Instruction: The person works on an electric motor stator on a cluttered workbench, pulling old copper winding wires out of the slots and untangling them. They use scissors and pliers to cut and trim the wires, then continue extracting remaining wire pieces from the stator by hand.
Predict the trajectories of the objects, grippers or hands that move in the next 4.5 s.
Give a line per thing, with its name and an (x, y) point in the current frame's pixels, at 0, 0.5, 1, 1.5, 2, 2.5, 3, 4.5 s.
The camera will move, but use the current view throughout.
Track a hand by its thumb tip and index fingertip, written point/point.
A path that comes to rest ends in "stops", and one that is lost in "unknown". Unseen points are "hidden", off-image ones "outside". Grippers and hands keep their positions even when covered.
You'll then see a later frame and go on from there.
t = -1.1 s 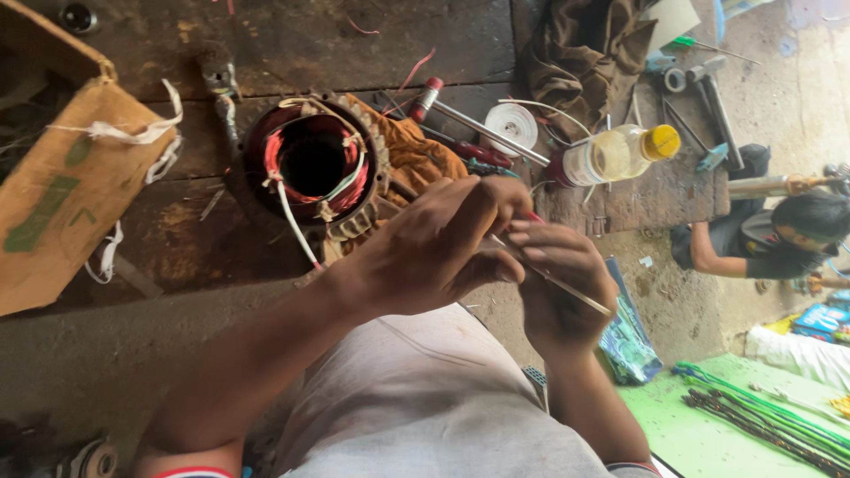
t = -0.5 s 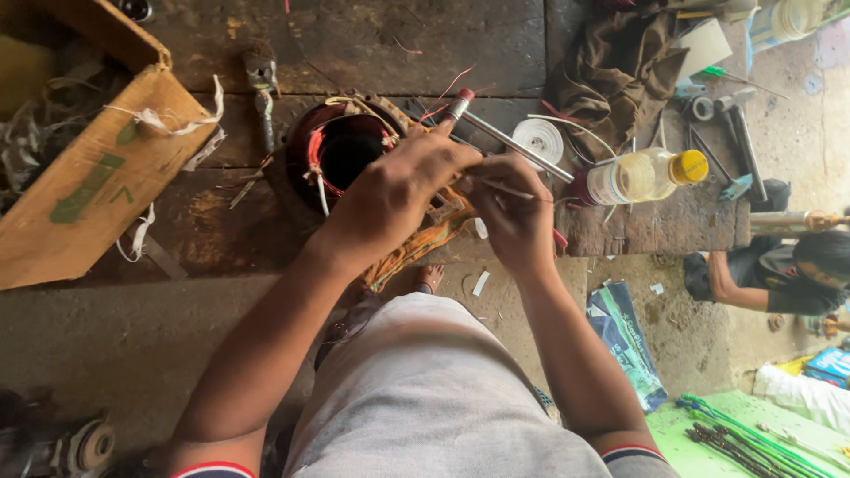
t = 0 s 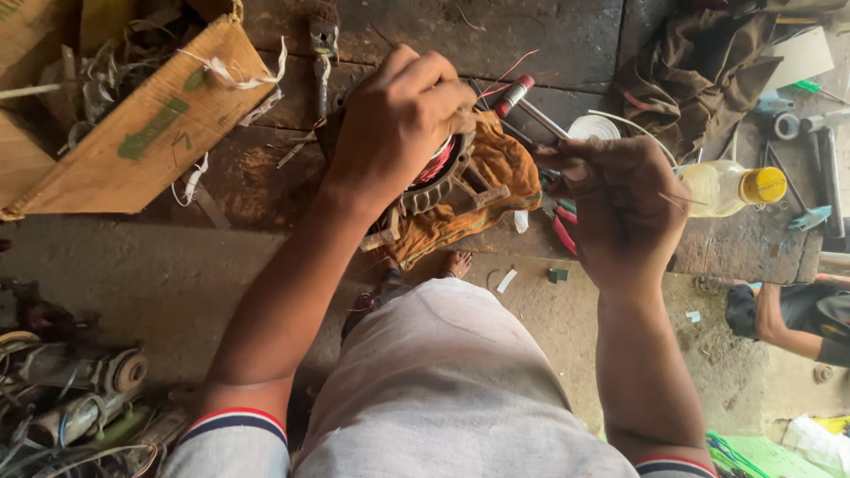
beige insulation sleeve: (521, 155) (482, 123) stops
beige insulation sleeve: hidden hidden hidden hidden (411, 277) (715, 360) (693, 395) (477, 266)
thin copper lead wire: (462, 327) (462, 327) (462, 327) (462, 327) (467, 336) (527, 332) (557, 342) (572, 323)
left hand: (463, 119)/(458, 106) (216, 137)/(186, 102) (292, 168)/(288, 150) (293, 113)/(290, 118) (337, 249)/(343, 242) (479, 345)/(492, 323) (515, 331)/(547, 316) (403, 192)/(408, 173)
right hand: (577, 166)/(583, 163) (614, 211)/(614, 203) (562, 240)/(558, 225) (590, 242)/(588, 233) (463, 295)/(491, 239) (718, 355)/(717, 322) (645, 396)/(679, 367) (466, 265)/(468, 250)

